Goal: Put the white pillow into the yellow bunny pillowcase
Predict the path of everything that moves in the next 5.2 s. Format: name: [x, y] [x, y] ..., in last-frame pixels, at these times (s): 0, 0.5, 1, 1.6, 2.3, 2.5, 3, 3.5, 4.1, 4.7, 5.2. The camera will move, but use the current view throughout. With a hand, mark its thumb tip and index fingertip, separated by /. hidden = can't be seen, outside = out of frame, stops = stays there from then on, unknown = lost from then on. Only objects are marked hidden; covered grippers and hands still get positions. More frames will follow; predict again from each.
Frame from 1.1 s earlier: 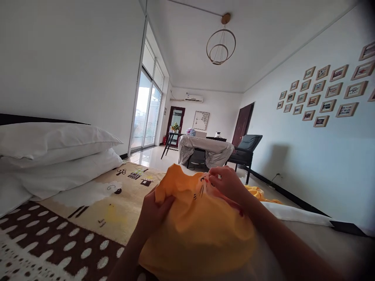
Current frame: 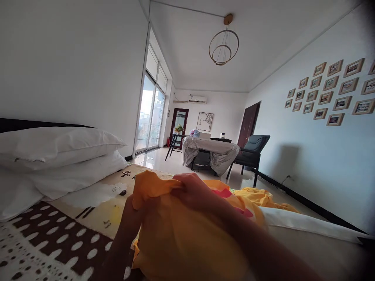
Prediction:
yellow bunny pillowcase: [190, 230] [189, 232] [188, 236] [189, 238] [189, 243] [189, 246] [191, 240] [202, 220] [205, 218] [205, 219] [189, 242]
left hand: [153, 195]/[150, 203] [167, 203]/[167, 203] [160, 195]/[164, 198] [161, 209]/[161, 205] [160, 208]/[158, 208] [158, 198]/[156, 205] [151, 198]/[152, 203] [161, 190]/[160, 193] [158, 196]/[159, 200] [160, 194]/[155, 196] [160, 204]/[164, 199]
right hand: [174, 192]/[178, 195] [173, 181]/[174, 186] [172, 194]/[170, 200] [164, 200]/[170, 207] [165, 213]/[173, 217] [168, 216]/[175, 221] [178, 206]/[182, 207] [169, 213]/[168, 213] [166, 208]/[171, 216] [163, 218]/[169, 228] [167, 212]/[164, 213]

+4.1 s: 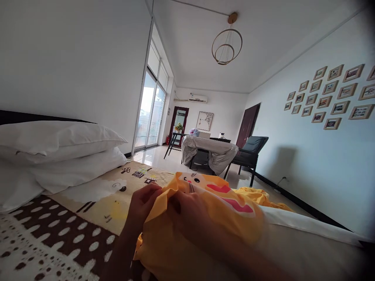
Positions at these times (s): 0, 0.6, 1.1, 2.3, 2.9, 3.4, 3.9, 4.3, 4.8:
yellow bunny pillowcase: [208, 215] [208, 215] [192, 237] [190, 232] [189, 226] [189, 227] [189, 228] [189, 228] [190, 232]
left hand: [162, 192]/[164, 196] [164, 190]/[159, 192] [164, 200]/[168, 195] [147, 184]/[145, 181] [155, 203]/[152, 210] [163, 209]/[166, 206] [158, 198]/[158, 203] [149, 183]/[149, 186] [159, 192]/[154, 194]
right hand: [170, 204]/[174, 212] [167, 213]/[173, 223] [171, 208]/[168, 209] [159, 186]/[162, 189] [170, 173]/[178, 177] [164, 182]/[170, 184] [164, 184]/[165, 185] [166, 177]/[169, 181] [159, 189]/[158, 190]

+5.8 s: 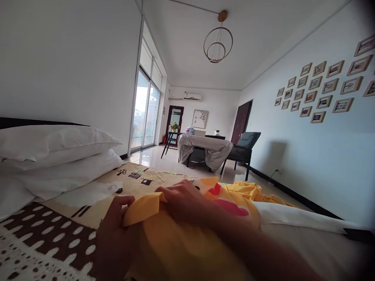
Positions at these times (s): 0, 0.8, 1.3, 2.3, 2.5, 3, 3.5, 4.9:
yellow bunny pillowcase: [185, 236] [183, 230] [183, 226] [201, 240] [194, 212] [230, 186] [218, 185] [167, 234]
white pillow with dark stripe: [302, 238] [296, 237] [289, 234] outside outside outside outside [248, 239]
left hand: [139, 210]/[134, 204] [157, 192]/[151, 200] [145, 194]/[140, 197] [138, 199]/[133, 202] [146, 161]/[144, 162] [186, 100]/[180, 100] [161, 105]/[154, 112] [130, 153]/[131, 163]
right hand: [162, 207]/[160, 209] [159, 190]/[162, 191] [177, 193]/[184, 193] [228, 207]/[215, 201] [227, 178]/[225, 186] [324, 224]/[307, 212] unknown

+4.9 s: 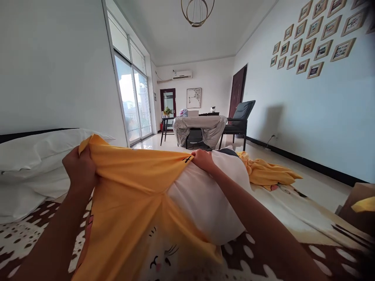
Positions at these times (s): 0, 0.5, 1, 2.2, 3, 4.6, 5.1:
yellow bunny pillowcase: [141, 203] [127, 208] [130, 207] [136, 209] [131, 226] [140, 226] [147, 218]
white pillow with dark stripe: [208, 195] [211, 201] [212, 201] [200, 187] [220, 208] [222, 215] [229, 219]
right hand: [190, 157]/[190, 160] [184, 160]/[185, 155] [195, 160]/[189, 157] [199, 209]/[187, 199] [184, 229]/[178, 225] [173, 209]/[171, 210] [176, 193]/[180, 197]

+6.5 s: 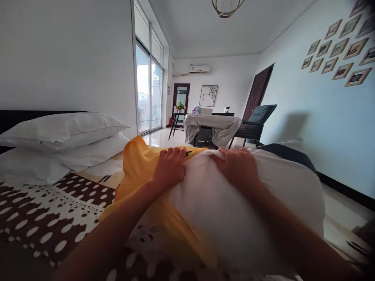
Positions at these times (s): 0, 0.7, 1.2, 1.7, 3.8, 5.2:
yellow bunny pillowcase: [149, 195] [178, 170] [181, 173] [181, 176] [180, 172] [178, 174]
white pillow with dark stripe: [240, 211] [273, 204] [268, 202] [282, 210] [271, 217] [266, 204]
left hand: [179, 166]/[185, 153] [230, 173]/[230, 170] [214, 188]/[217, 185] [214, 201]/[207, 195] unknown
right hand: [214, 155]/[221, 157] [214, 181]/[212, 178] [233, 184]/[224, 178] [199, 161]/[201, 163] [252, 161]/[248, 158] [230, 174]/[228, 166]

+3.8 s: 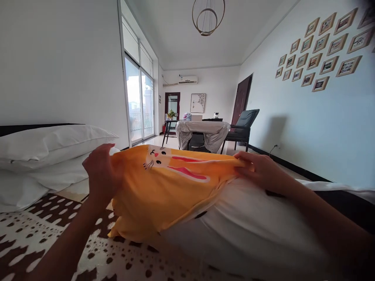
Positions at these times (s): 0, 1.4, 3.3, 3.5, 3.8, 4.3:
yellow bunny pillowcase: [167, 183] [166, 185] [201, 188] [194, 179] [182, 189] [186, 188]
white pillow with dark stripe: [258, 226] [255, 210] [242, 263] [208, 235] [193, 252] [193, 252]
right hand: [236, 166]/[233, 164] [219, 180]/[217, 172] unknown

